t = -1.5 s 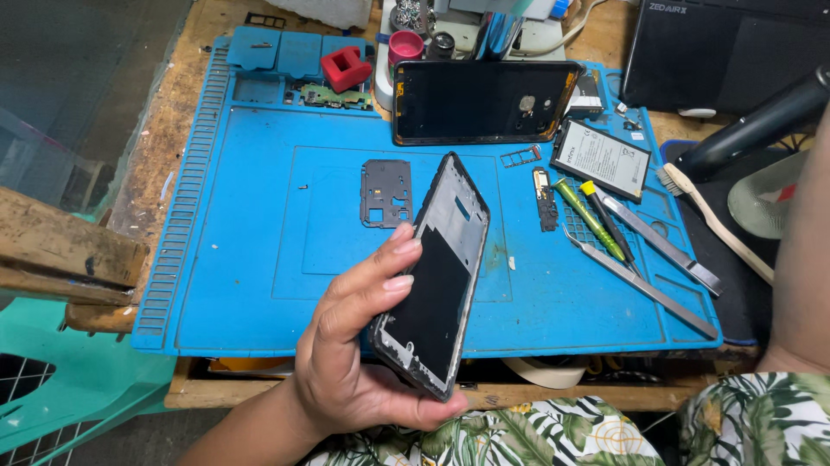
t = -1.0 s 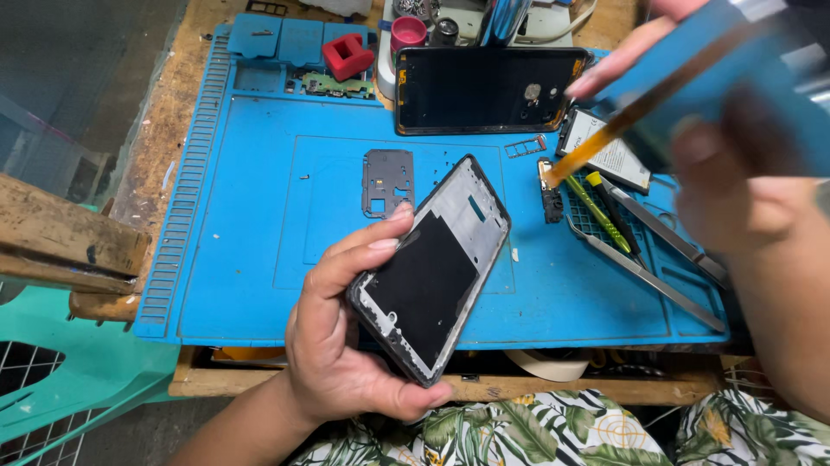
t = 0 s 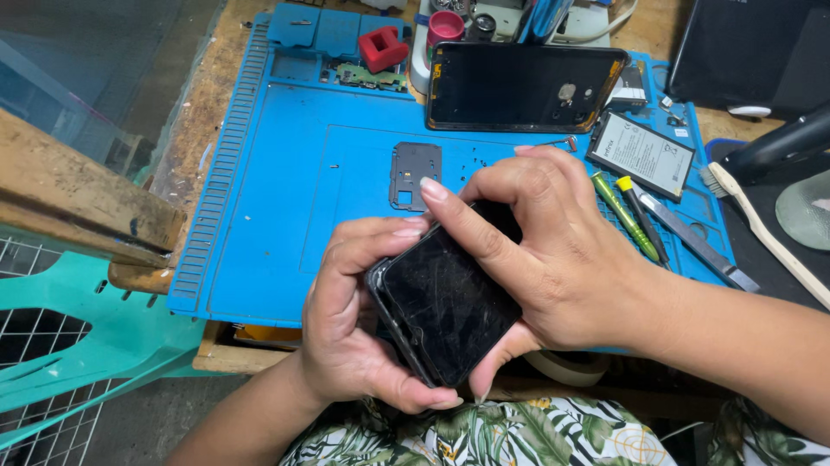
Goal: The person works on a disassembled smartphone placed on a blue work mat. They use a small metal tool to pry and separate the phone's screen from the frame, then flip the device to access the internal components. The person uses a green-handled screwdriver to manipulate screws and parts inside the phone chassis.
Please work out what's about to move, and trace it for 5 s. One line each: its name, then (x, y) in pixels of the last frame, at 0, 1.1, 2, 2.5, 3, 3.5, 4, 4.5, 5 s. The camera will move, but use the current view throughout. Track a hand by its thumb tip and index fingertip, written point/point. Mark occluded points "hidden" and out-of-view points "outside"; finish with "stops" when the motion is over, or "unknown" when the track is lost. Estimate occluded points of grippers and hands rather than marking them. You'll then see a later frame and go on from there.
phone mid-frame chassis: (396, 324) hidden hidden hidden hidden hidden hidden (367, 281) (444, 265)
black phone screen panel: (454, 298) (455, 271) (456, 296) (453, 296) (454, 294) (451, 301) (444, 299) (479, 264) (637, 196)
left hand: (451, 402)/(400, 246) (369, 373)/(354, 206) (395, 409)/(368, 257) (395, 400)/(362, 237) (395, 395)/(369, 226) (415, 412)/(383, 235) (408, 401)/(369, 234) (390, 367)/(354, 204) (373, 357)/(350, 200)
right hand: (478, 400)/(430, 196) (621, 301)/(602, 91) (558, 319)/(534, 190) (536, 335)/(503, 207) (529, 337)/(498, 209) (501, 348)/(468, 217) (499, 351)/(442, 215) (517, 324)/(480, 184) (627, 328)/(564, 139)

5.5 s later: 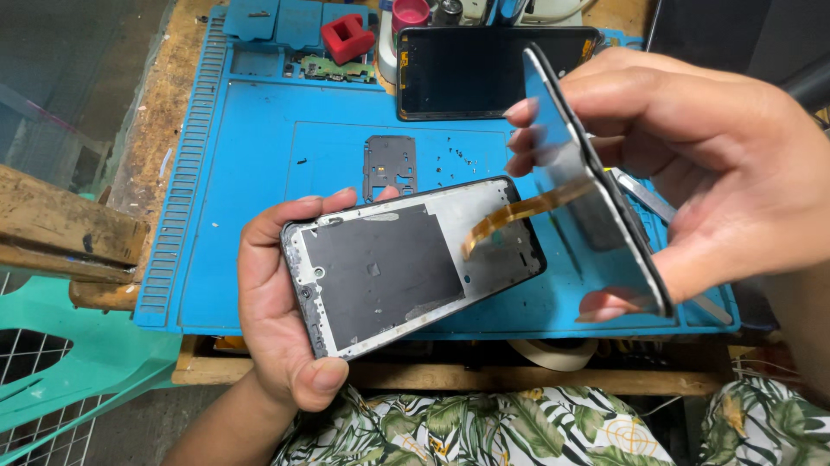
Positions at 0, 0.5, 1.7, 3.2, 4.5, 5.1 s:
black phone screen panel: (594, 188) (564, 210) (407, 282) (404, 269) (394, 271) (415, 300)
left hand: (335, 366)/(310, 199) (328, 365)/(306, 200) (367, 384)/(316, 217) (320, 375)/(293, 209) (336, 389)/(309, 214) (359, 426)/(340, 215)
right hand: (607, 310)/(535, 119) (620, 272)/(548, 137) (474, 331)/(377, 206) (556, 265)/(497, 197) (496, 278)/(460, 255) (509, 308)/(463, 310)

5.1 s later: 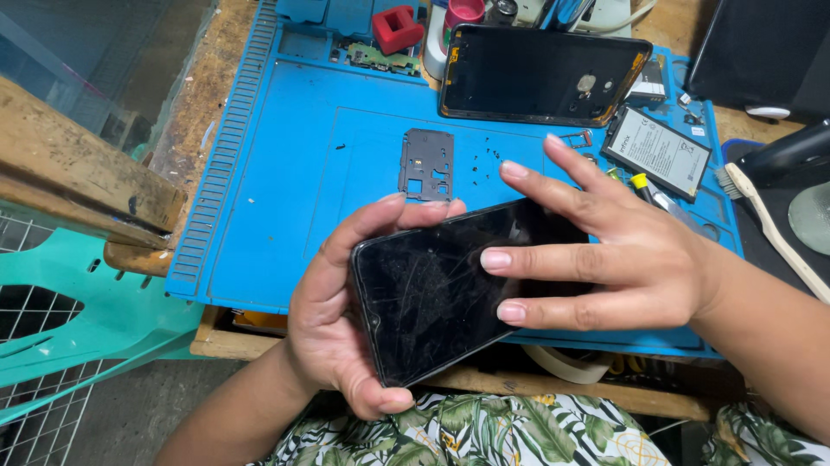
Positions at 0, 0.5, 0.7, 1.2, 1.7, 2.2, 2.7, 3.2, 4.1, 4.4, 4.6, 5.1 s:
phone mid-frame chassis: hidden hidden (499, 313) (523, 261) (527, 263) (530, 262) (525, 280) (536, 265) (516, 262) (526, 263) (527, 264) (522, 280)
black phone screen panel: (460, 287) (473, 271) (494, 263) (506, 242) (497, 247) (517, 252) (526, 272) hidden hidden hidden hidden hidden
left hand: (404, 403)/(391, 195) (411, 375)/(410, 183) (441, 364)/(446, 233) (447, 257)/(457, 227) (458, 278)/(454, 223) (445, 267)/(444, 239) (464, 290)/(466, 258) (456, 280)/(458, 246) (463, 278)/(466, 243) (458, 275)/(464, 242) (461, 279)/(464, 246) (458, 297)/(471, 264)
right hand: (550, 307)/(506, 303) (556, 307)/(511, 280) (577, 304)/(523, 265) (599, 292)/(533, 239) (606, 300)/(535, 248) (618, 302)/(543, 252) (608, 314)/(531, 268) (607, 305)/(558, 243) (598, 294)/(566, 245) (617, 309)/(575, 235) (618, 305)/(575, 230) (595, 300)/(558, 252)

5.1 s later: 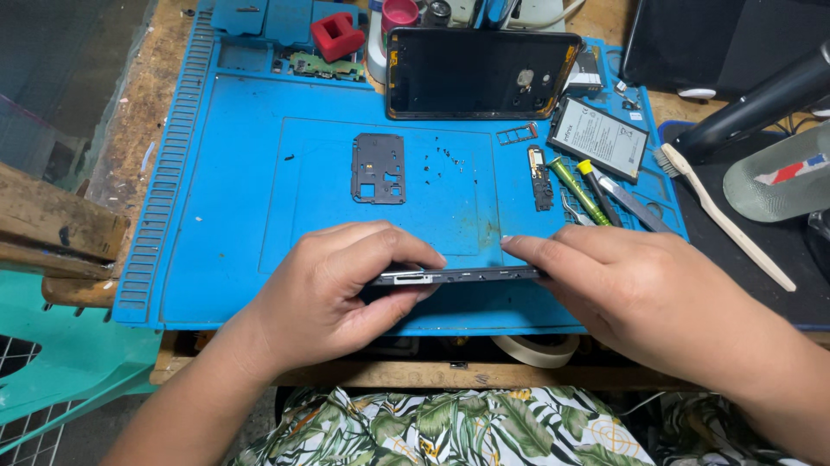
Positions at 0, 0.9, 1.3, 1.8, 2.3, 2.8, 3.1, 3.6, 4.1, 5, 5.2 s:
phone mid-frame chassis: (482, 276) (492, 276) (498, 276) (494, 271) (496, 277) (495, 276) (493, 274) (473, 291) (469, 291) (470, 350) (474, 367)
black phone screen panel: hidden hidden hidden hidden hidden hidden hidden (473, 283) (470, 280) (486, 312) (489, 321)
left hand: (421, 299)/(430, 265) (416, 302)/(434, 266) (412, 305)/(436, 268) (413, 302)/(438, 264) (415, 307)/(442, 269) (414, 306)/(442, 271) (414, 306)/(441, 267) (415, 309)/(439, 279) (433, 299)/(441, 268) (423, 323)/(454, 294) (437, 320)/(457, 304)
right hand: (555, 288)/(515, 245) (537, 301)/(542, 262) (515, 316)/(486, 277) (501, 322)/(480, 293) (559, 310)/(546, 278) (563, 327)/(533, 283) (562, 321)/(535, 286) (507, 305)/(508, 284) (511, 307)/(498, 295) (529, 314)/(521, 288) (534, 320)/(531, 294)

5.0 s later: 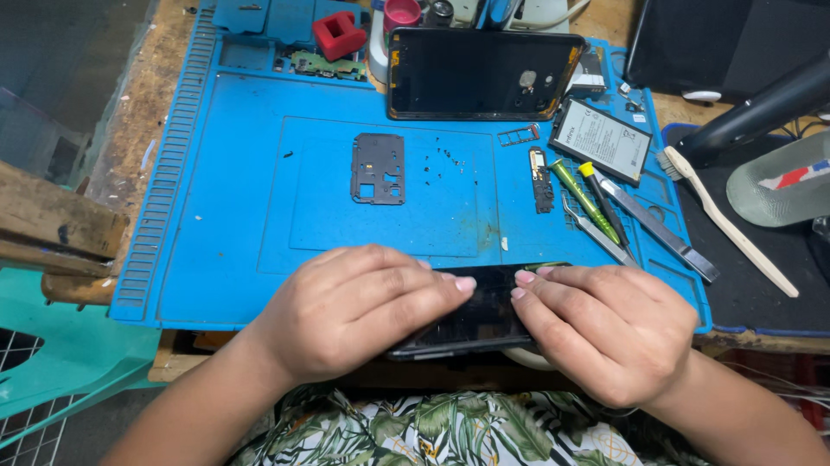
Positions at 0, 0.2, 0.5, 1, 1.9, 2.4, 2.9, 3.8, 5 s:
phone mid-frame chassis: (469, 348) (473, 365) (479, 375) (508, 327) (507, 279) (511, 278) (511, 283) hidden (529, 282)
black phone screen panel: (486, 311) (489, 319) (502, 322) (524, 296) hidden hidden hidden hidden (537, 268)
left hand: (422, 320)/(454, 292) (437, 318)/(457, 302) (444, 323)/(464, 305) (459, 317)/(521, 282) (443, 290)/(453, 279) (452, 288)/(451, 287) (463, 278)/(453, 283) (478, 287)/(462, 284) (458, 282)/(461, 277)
right hand: (530, 313)/(522, 287) (535, 319)/(532, 293) (548, 320)/(539, 295) (562, 295)/(568, 267) (485, 287)/(511, 256) (492, 287)/(513, 258) (493, 284)/(514, 261) (499, 321)/(519, 272) (587, 147)/(600, 95)

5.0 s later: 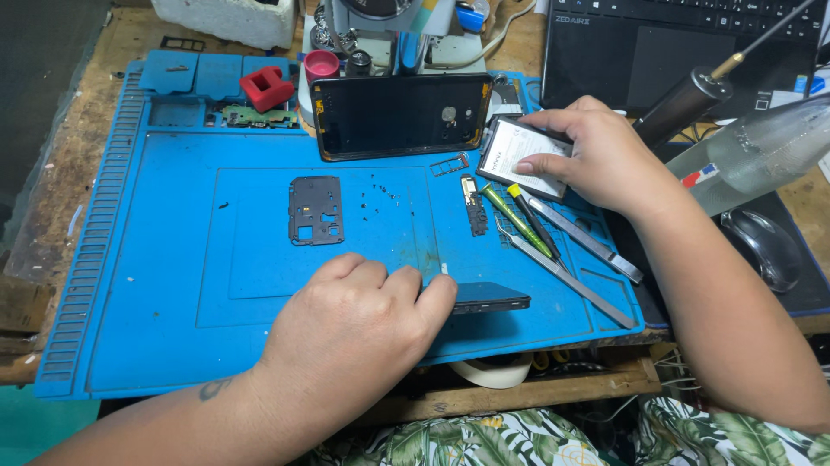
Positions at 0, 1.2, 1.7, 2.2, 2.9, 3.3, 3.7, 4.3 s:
phone mid-frame chassis: (473, 307) (476, 304) (477, 305) (461, 306) (439, 308) (409, 302) (390, 295) (392, 290)
silver phone battery: (525, 158) (542, 345) (444, 380) (435, 353) (428, 341) (409, 325) (410, 313) (413, 307)
left hand: (408, 315)/(409, 311) (411, 313)/(410, 311) (413, 315)/(409, 310) (418, 314)/(413, 304) (399, 307)/(397, 300) (370, 322)/(372, 297) (326, 322)/(349, 279) (138, 281)/(124, 253)
right hand: (520, 171)/(525, 123) (588, 329)/(581, 298) (489, 390)/(469, 368) (445, 349)/(444, 327) (447, 340)/(452, 314) (440, 332)/(447, 305) (439, 321)/(446, 299) (439, 315)/(447, 295)

